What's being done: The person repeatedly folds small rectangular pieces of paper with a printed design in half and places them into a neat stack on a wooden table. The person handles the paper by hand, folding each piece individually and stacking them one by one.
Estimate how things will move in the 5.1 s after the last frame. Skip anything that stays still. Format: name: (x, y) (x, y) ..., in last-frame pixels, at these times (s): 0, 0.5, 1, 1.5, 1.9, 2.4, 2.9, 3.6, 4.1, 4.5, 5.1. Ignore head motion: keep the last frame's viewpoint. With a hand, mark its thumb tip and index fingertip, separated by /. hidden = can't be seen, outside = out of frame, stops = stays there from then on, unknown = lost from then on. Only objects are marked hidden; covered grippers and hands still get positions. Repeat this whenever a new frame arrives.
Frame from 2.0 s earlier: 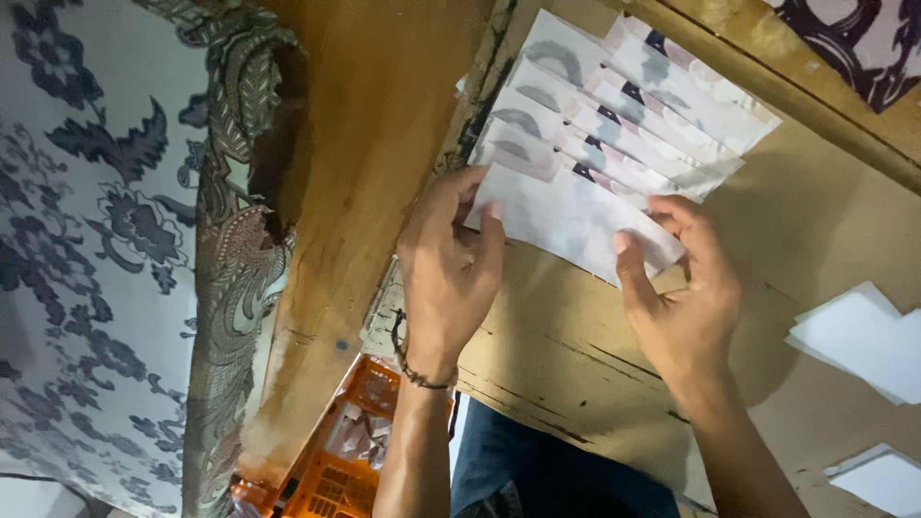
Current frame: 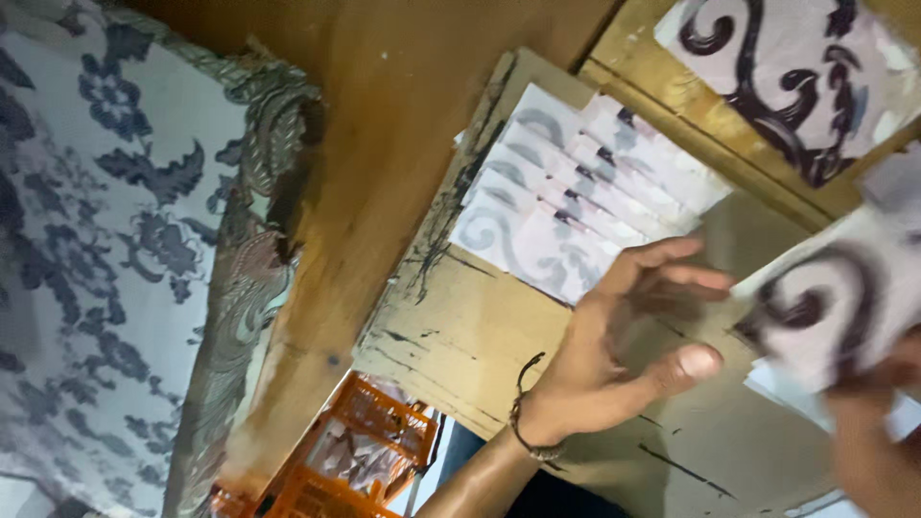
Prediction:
pink piece with dark swirl print: hidden (654, 358) (565, 381) (539, 293) (536, 279) (539, 276) stops
white notched sheet: (825, 398) (825, 398) (825, 398) (825, 398) (825, 398) (825, 398) (825, 398) (885, 429) (920, 447) (779, 411) (541, 349)
left hand: (715, 358)/(680, 253) (667, 380)/(664, 361) (560, 381)/(573, 370) (480, 267)/(474, 247) (467, 251)/(458, 234) (474, 248)/(454, 230) (485, 265)/(464, 260) (751, 414)/(758, 394) (815, 444)/(840, 414) (847, 474)/(854, 413) (526, 355)/(546, 357)

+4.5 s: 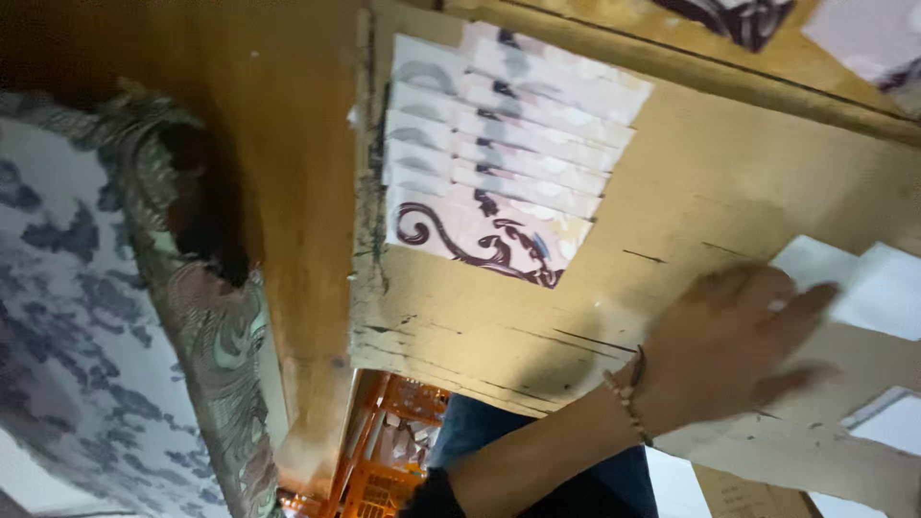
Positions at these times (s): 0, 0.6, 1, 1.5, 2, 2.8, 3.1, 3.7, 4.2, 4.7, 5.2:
white notched sheet: (748, 308) (471, 307) (462, 253) (451, 240) (427, 235) (427, 235) (427, 235) (427, 235) (427, 235) (427, 235) hidden
pink piece with dark swirl print: (727, 17) (727, 17) (727, 17) (727, 17) (727, 17) outside outside (572, 259) (453, 324) (460, 253) (453, 242)
left hand: (831, 360)/(828, 292) (464, 316)/(487, 312) (406, 259)/(397, 242) (390, 236)/(361, 211) (377, 237)/(316, 218) (387, 250)/(345, 228) (411, 234)/(374, 217) (593, 277)/(598, 258) (414, 308)/(421, 295) (373, 251)/(356, 225) (368, 243)/(325, 241)
right hand: (759, 321)/(800, 300) (504, 336)/(517, 297) (523, 262)/(533, 239) (524, 261)/(540, 220) (590, 210)/(611, 175) outside outside (610, 289)/(612, 264) (502, 355)/(508, 351) (523, 263)/(538, 231) (647, 281)/(678, 257)

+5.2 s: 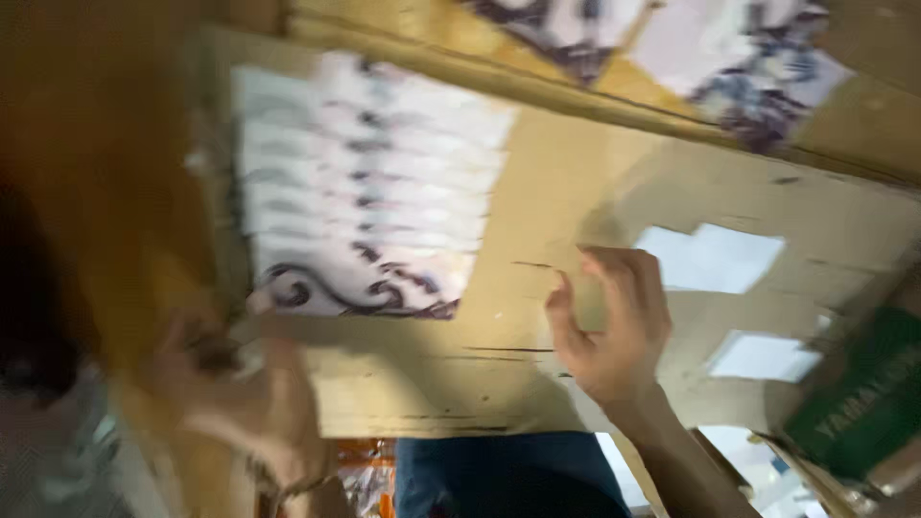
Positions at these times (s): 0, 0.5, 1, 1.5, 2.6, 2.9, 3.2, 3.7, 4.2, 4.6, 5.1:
white notched sheet: (711, 259) (715, 250) (726, 262) (727, 268) (369, 387) (318, 353) (283, 355) (285, 348) stops
pink piece with dark swirl print: (554, 32) (554, 32) (554, 32) (554, 32) (554, 32) (554, 32) (554, 32) (554, 32) outside outside (664, 166)
left hand: (261, 302)/(203, 310) (469, 282)/(447, 266) (706, 319)/(696, 282) (718, 283)/(713, 239) (366, 371)/(382, 342) (301, 331)/(285, 310) (267, 324)/(226, 302) (257, 324)/(178, 315) (287, 330)/(231, 320) (312, 329)/(258, 315) (518, 354)/(471, 261)
right hand: (561, 279)/(584, 253) (724, 262)/(731, 253) (733, 277)/(741, 256) (728, 279)/(739, 268) (420, 378)/(421, 342) (394, 329)/(392, 287) (396, 315)/(392, 261) (446, 283)/(465, 246) (472, 16)/outside outside (676, 240)/(704, 211)

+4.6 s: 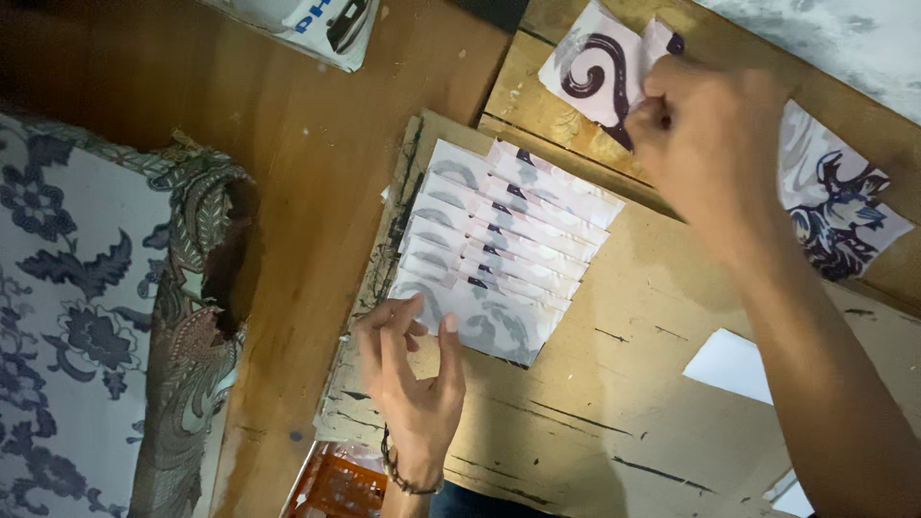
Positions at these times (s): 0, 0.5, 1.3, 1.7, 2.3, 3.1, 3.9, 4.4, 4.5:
pink piece with dark swirl print: (626, 75) (757, 270) (509, 399) (474, 333) (466, 322) stops
white notched sheet: (734, 366) (734, 366) (734, 366) (734, 366) (734, 366) (795, 387) (819, 506) (499, 390) (495, 376)
left hand: (449, 323)/(421, 299) (623, 371)/(598, 293) (493, 389)/(485, 376) (412, 323)/(392, 299) (424, 311)/(388, 298) (765, 402)/(763, 365) (845, 501)/(846, 420) (472, 402)/(482, 378) (453, 380)/(460, 365)
right hand: (648, 113)/(655, 107) (765, 324)/(792, 304) (552, 410)/(553, 403) (533, 342)/(540, 322) (715, 375)/(739, 356) (821, 397)/(830, 384) (782, 476)/(804, 451) (546, 396)/(546, 376) (533, 389)/(535, 360)

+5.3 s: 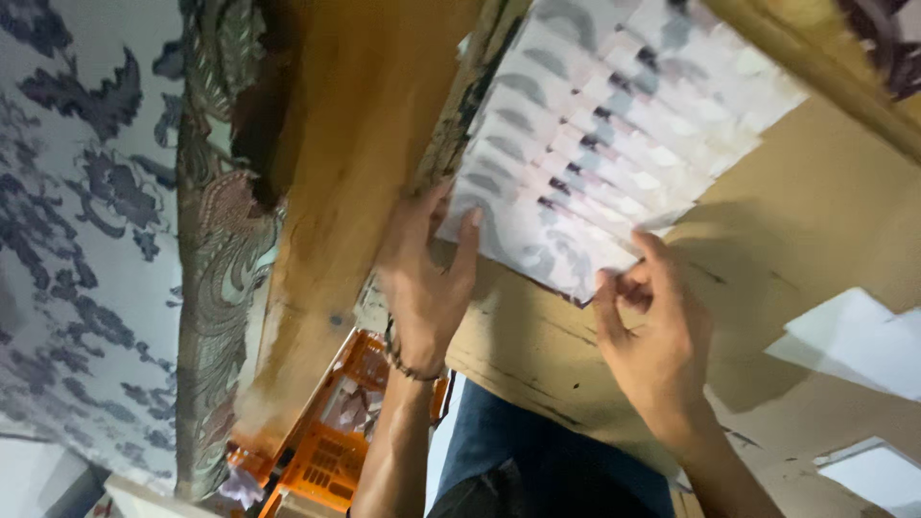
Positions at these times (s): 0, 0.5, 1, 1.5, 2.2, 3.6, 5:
white notched sheet: (535, 248) (574, 241) (574, 241) (574, 241) (574, 241) hidden hidden
pink piece with dark swirl print: (885, 40) (885, 40) outside outside (589, 359) (552, 238) (552, 238)
white notched sheet: (856, 340) (856, 340) (856, 340) (856, 340) (856, 340) (856, 340) outside
left hand: (472, 215)/(443, 183) (508, 224)/(477, 192) (566, 223)/(540, 182) (721, 228)/(696, 152) (585, 395)/(604, 356) (454, 221)/(419, 209) outside/(909, 404)
right hand: (600, 265)/(636, 216) outside outside outside (628, 379)/(638, 330) (773, 327)/(811, 312) (892, 451)/(910, 427)

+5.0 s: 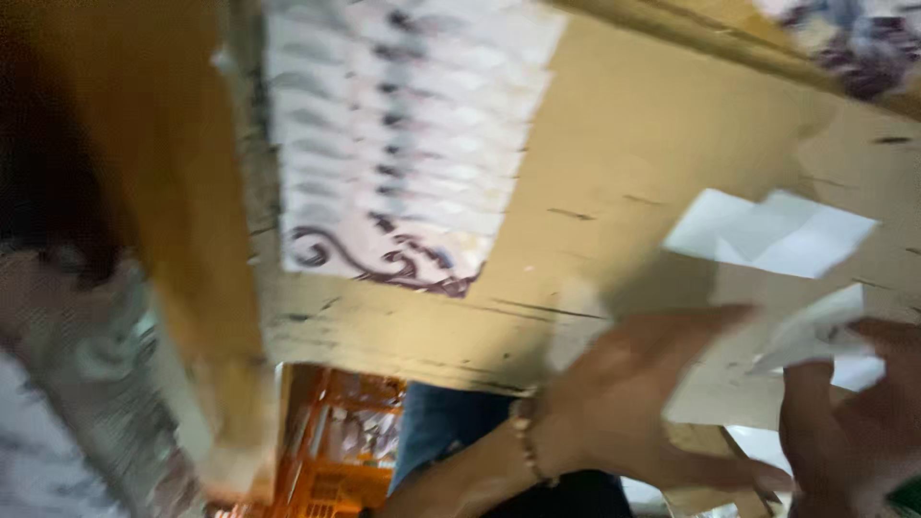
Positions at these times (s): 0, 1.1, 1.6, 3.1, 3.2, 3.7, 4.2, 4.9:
white notched sheet: (817, 331) (345, 276) (360, 255) (360, 255) (360, 255) (360, 255) (360, 255) hidden
pink piece with dark swirl print: hidden hidden hidden (603, 208) (544, 283) (514, 335) (415, 362) (368, 275)
left hand: (763, 473)/(719, 319) (293, 275)/(272, 252) (286, 265)/(253, 246) (433, 278)/(507, 156) (482, 333)/(506, 188) (504, 380)/(499, 326) (362, 368)/(357, 341) (304, 281)/(240, 267)
right hand: (775, 348)/(784, 320) (409, 267)/(394, 229) (439, 263)/(439, 237) (620, 294)/(622, 278) (582, 318)/(587, 312) (550, 359)/(556, 369) (456, 387)/(443, 352) (460, 298)/(469, 245)

